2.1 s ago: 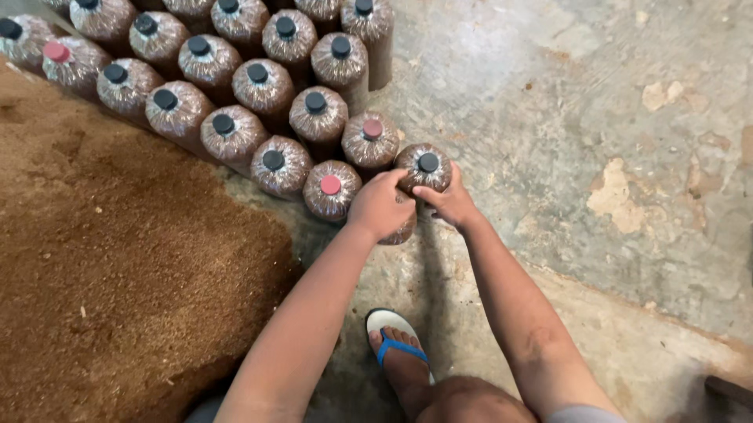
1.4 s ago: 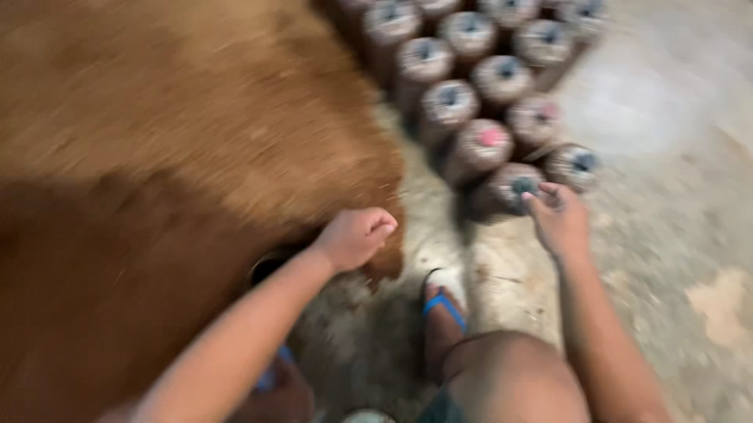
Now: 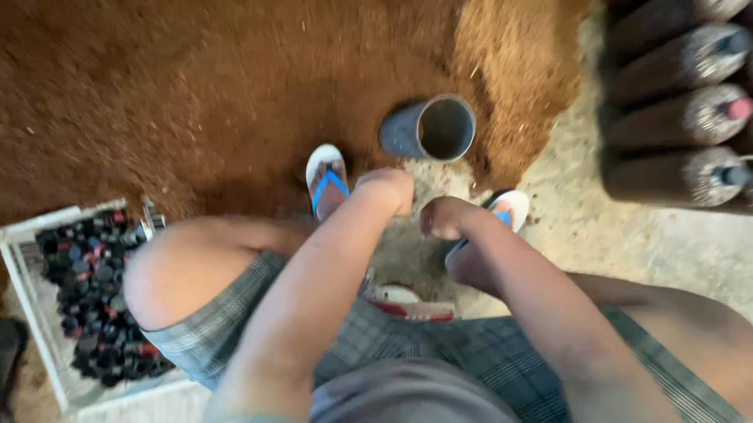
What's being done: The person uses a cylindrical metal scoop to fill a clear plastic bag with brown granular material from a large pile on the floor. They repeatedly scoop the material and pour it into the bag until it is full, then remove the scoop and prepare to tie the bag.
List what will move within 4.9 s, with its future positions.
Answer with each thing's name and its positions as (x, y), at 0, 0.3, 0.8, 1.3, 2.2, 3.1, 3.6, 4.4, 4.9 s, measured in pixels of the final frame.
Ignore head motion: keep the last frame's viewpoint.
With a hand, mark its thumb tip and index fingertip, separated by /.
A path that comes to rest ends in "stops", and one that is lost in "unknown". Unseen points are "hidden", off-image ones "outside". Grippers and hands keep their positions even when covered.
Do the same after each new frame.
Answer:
clear plastic bag: hidden hidden hidden hidden (390, 267) (392, 270) (398, 269) (407, 261) (405, 270)
left hand: (403, 208)/(394, 204) (369, 253)/(363, 261) (380, 275)/(375, 272) (380, 274)/(379, 272) (386, 250)/(401, 234) (388, 267)/(401, 251) (394, 263)/(398, 251) (406, 260)/(409, 245) (401, 251)/(392, 243)
right hand: (420, 233)/(423, 230) (392, 263)/(392, 260) (381, 277)/(380, 278) (387, 279)/(385, 275) (401, 273)/(395, 255) (414, 276)/(401, 264) (402, 259)/(400, 258) (429, 237)/(425, 237) (429, 247)/(431, 255)

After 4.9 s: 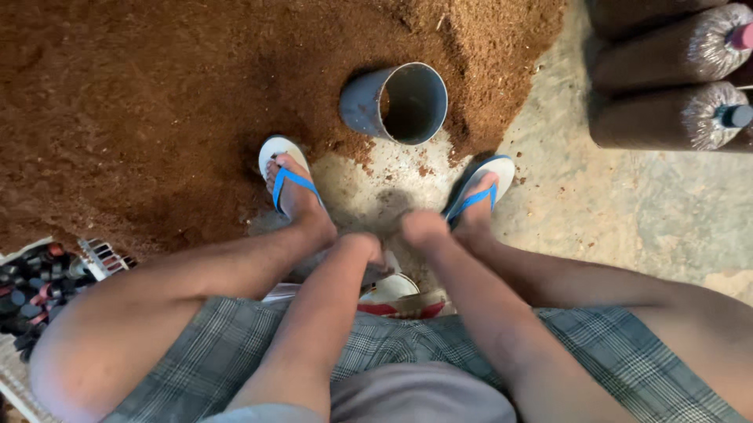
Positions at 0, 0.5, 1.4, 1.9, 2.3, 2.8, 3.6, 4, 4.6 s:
gray cylindrical scoop: (394, 103) (394, 103) (394, 103) (394, 103) (394, 103) (394, 103) (394, 103) (402, 105) (402, 129)
clear plastic bag: (388, 253) (408, 214) (361, 184) (348, 147) (363, 121) (351, 154) (324, 100) (326, 82) (323, 83)
left hand: (381, 234)/(371, 224) (389, 242)/(383, 239) (322, 149)/(326, 138) (326, 114)/(309, 57) (335, 105)/(329, 76) (321, 137)/(306, 107) (332, 114)/(320, 106) (321, 106)/(322, 96) (330, 105)/(337, 103)
right hand: (410, 226)/(413, 232) (445, 200)/(438, 184) (357, 146)/(353, 136) (382, 47)/(374, 71) (400, 111)/(366, 83) (359, 132)/(339, 103) (471, 47)/(469, 48) (451, 83)/(429, 91) (399, 119)/(403, 130)

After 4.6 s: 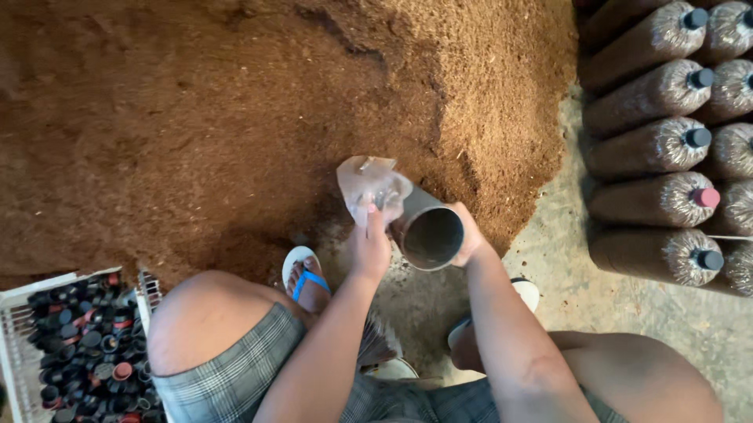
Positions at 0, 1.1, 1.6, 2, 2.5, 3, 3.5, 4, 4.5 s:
gray cylindrical scoop: (424, 228) (432, 329) (466, 303) (488, 281) (446, 300) (401, 338) (407, 350) (411, 322) (415, 310)
clear plastic bag: (371, 188) (347, 174) (390, 151) (398, 166) (365, 189) (341, 164) (345, 162) (355, 125) (372, 120)
left hand: (373, 204)/(377, 202) (373, 206)/(321, 154) (405, 208)/(388, 152) (412, 220)/(418, 172) (411, 279)/(379, 198) (422, 309)/(366, 197) (421, 301)/(368, 198) (422, 267)/(360, 212) (412, 258)/(371, 202)
right hand: (422, 221)/(424, 229) (445, 319)/(478, 214) (463, 353)/(513, 235) (465, 313)/(513, 220) (433, 328)/(480, 224) (432, 296)/(464, 213) (433, 287)/(464, 203) (433, 261)/(457, 203) (437, 261)/(478, 196)

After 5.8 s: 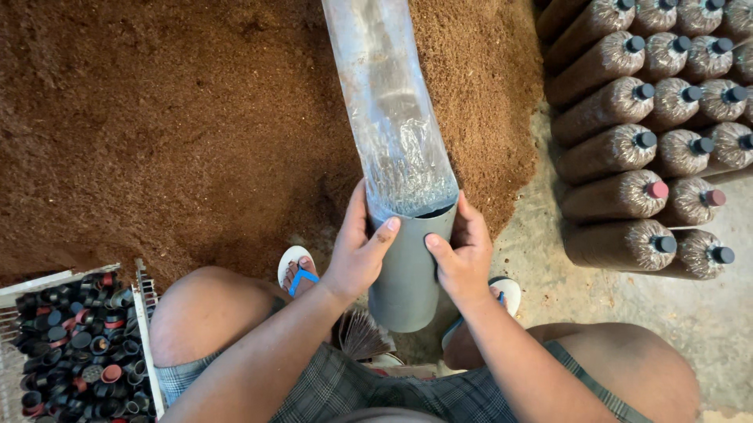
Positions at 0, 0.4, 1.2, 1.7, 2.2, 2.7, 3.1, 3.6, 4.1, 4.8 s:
gray cylindrical scoop: (408, 261) (408, 261) (405, 266) (401, 271) (403, 273) (404, 259) (395, 241) (393, 225) (393, 228) (412, 249)
clear plastic bag: (389, 103) (388, 106) (383, 108) (380, 111) (397, 107) (402, 84) (379, 58) (359, 50) (370, 50) (388, 68)
left hand: (398, 216)/(374, 167) (398, 219)/(371, 170) (399, 216)/(366, 169) (408, 223)/(367, 174) (406, 212)/(366, 167) (396, 198)/(356, 159) (383, 183)/(343, 150) (363, 163)/(329, 132) (366, 158)/(336, 140) (381, 176)/(366, 164)
right hand: (431, 239)/(461, 195) (429, 241)/(463, 198) (419, 236)/(452, 200) (412, 238)/(446, 203) (430, 203)/(428, 175) (440, 185)/(432, 160) (423, 164)/(407, 137) (405, 147)/(400, 115) (398, 151)/(404, 115) (418, 166)/(422, 131)

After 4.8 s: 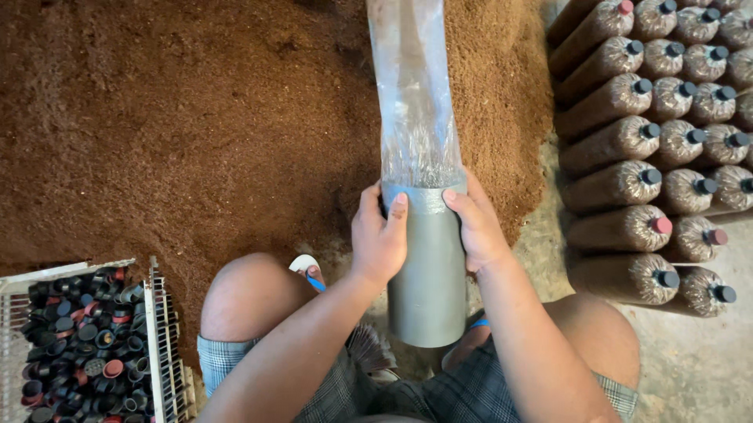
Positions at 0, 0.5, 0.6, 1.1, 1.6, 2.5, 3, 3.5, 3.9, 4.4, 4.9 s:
gray cylindrical scoop: (425, 266) (433, 256) (433, 256) (434, 256) (432, 259) (375, 252) (400, 220) (430, 276) (463, 302) (458, 278) (449, 245)
clear plastic bag: (414, 96) (447, 95) (463, 95) (476, 101) (483, 104) (525, 262) (426, 328) (426, 363) (451, 383) (472, 371) (466, 348)
left hand: (401, 195)/(385, 182) (467, 257)/(392, 190) (458, 259)/(392, 195) (456, 264)/(402, 187) (455, 264)/(405, 188) (361, 284)/(390, 227) (358, 235)/(380, 195) (441, 333)/(409, 314) (467, 356)/(425, 327) (473, 338)/(439, 314) (464, 305)/(437, 285)
right hand: (436, 188)/(440, 155) (456, 192)/(481, 162) (449, 198)/(488, 158) (443, 208)/(479, 153) (448, 208)/(472, 167) (436, 258)/(449, 230) (390, 278)/(427, 226) (417, 314)/(443, 309) (440, 321)/(461, 330) (451, 320)/(482, 295) (444, 282)/(473, 257)

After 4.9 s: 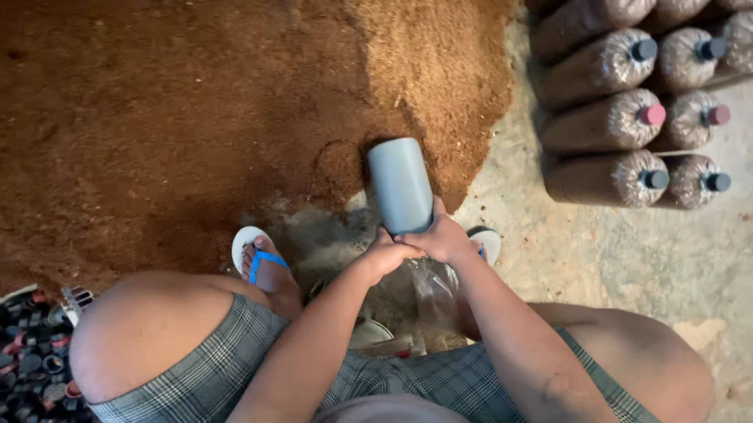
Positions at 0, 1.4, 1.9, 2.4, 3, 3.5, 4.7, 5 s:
gray cylindrical scoop: (401, 188) (347, 163) (373, 170) (370, 167) (356, 163) (353, 242) (337, 187) (337, 181)
clear plastic bag: (433, 300) (352, 276) (374, 250) (376, 255) (369, 271) (371, 312) (366, 280) (366, 275)
left hand: (426, 254)/(397, 231) (364, 251)/(310, 178) (377, 248)/(309, 178) (375, 246)/(309, 177) (374, 246)/(309, 179) (375, 273)/(349, 284) (353, 217)/(336, 224) (344, 215)/(339, 220)
right hand: (397, 239)/(430, 197) (402, 170)/(372, 157) (424, 158)/(393, 136) (450, 159)/(397, 116) (438, 156)/(373, 147) (363, 276)/(376, 292) (330, 225)/(359, 204) (338, 229)/(364, 194)

